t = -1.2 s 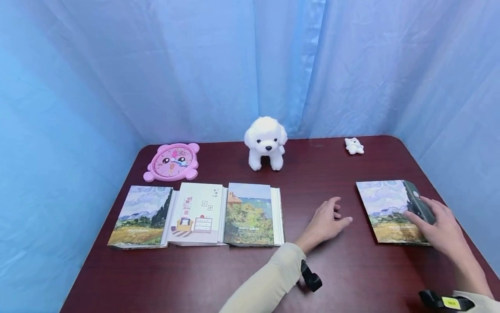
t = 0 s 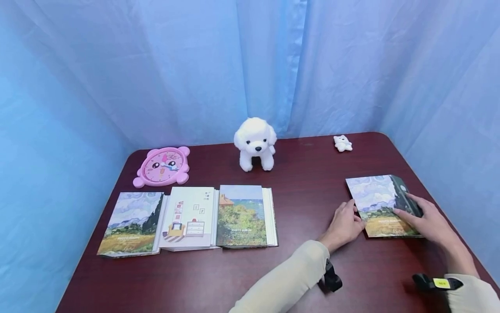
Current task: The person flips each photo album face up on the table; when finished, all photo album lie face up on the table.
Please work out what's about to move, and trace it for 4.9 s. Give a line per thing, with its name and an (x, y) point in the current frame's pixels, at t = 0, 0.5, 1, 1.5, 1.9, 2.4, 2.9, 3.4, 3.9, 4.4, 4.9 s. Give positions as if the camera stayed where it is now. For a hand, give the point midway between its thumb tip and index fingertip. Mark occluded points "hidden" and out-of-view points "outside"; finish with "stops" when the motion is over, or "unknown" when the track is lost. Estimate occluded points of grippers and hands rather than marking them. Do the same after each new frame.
green photo album with wheat field painting cover: (386, 207) (385, 206) (387, 205) (387, 203) (386, 203) (384, 201) (382, 198) (376, 196) (367, 196) (356, 196) (340, 200)
left hand: (364, 213) (364, 217) (366, 212) (368, 220) (366, 221) (369, 213) (372, 199) (371, 189) (366, 187) (357, 188) (339, 190)
right hand: (402, 200) (404, 199) (407, 197) (408, 194) (411, 194) (410, 192) (403, 189) (395, 188) (384, 188) (368, 195) (352, 199)

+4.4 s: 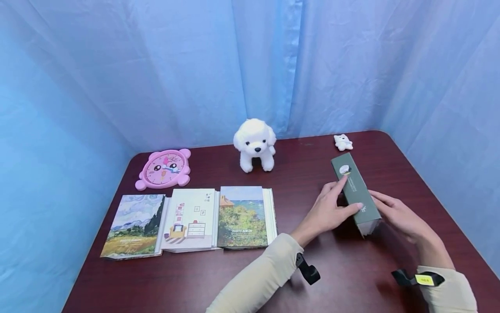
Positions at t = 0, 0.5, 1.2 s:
green photo album with wheat field painting cover: (356, 196) (340, 199) (329, 206)
left hand: (356, 188) (338, 189) (319, 197)
right hand: (368, 194) (353, 198) (342, 205)

